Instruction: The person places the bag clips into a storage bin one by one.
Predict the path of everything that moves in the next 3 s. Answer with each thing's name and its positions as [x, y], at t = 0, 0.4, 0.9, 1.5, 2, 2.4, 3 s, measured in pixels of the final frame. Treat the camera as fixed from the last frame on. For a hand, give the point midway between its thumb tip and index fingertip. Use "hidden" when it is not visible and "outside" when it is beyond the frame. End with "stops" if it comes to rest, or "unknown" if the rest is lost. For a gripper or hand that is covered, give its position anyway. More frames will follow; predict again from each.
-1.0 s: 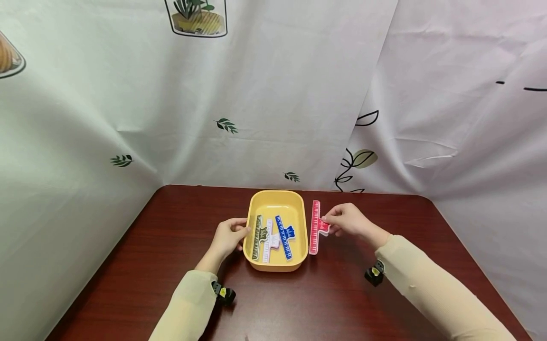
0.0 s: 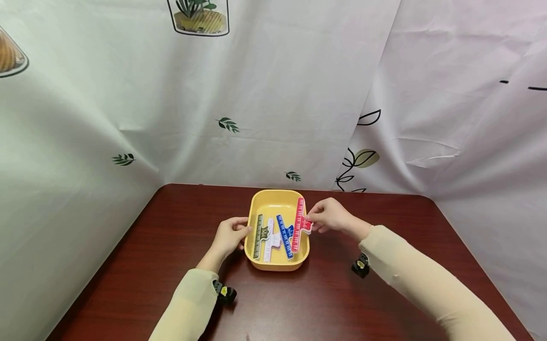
red bag clip: [300, 224] [293, 226] [284, 227] [275, 231] [272, 234] [272, 236] [274, 239]
right hand: [304, 221] [296, 222] [287, 223] [277, 228] [275, 231] [274, 234] [275, 235]

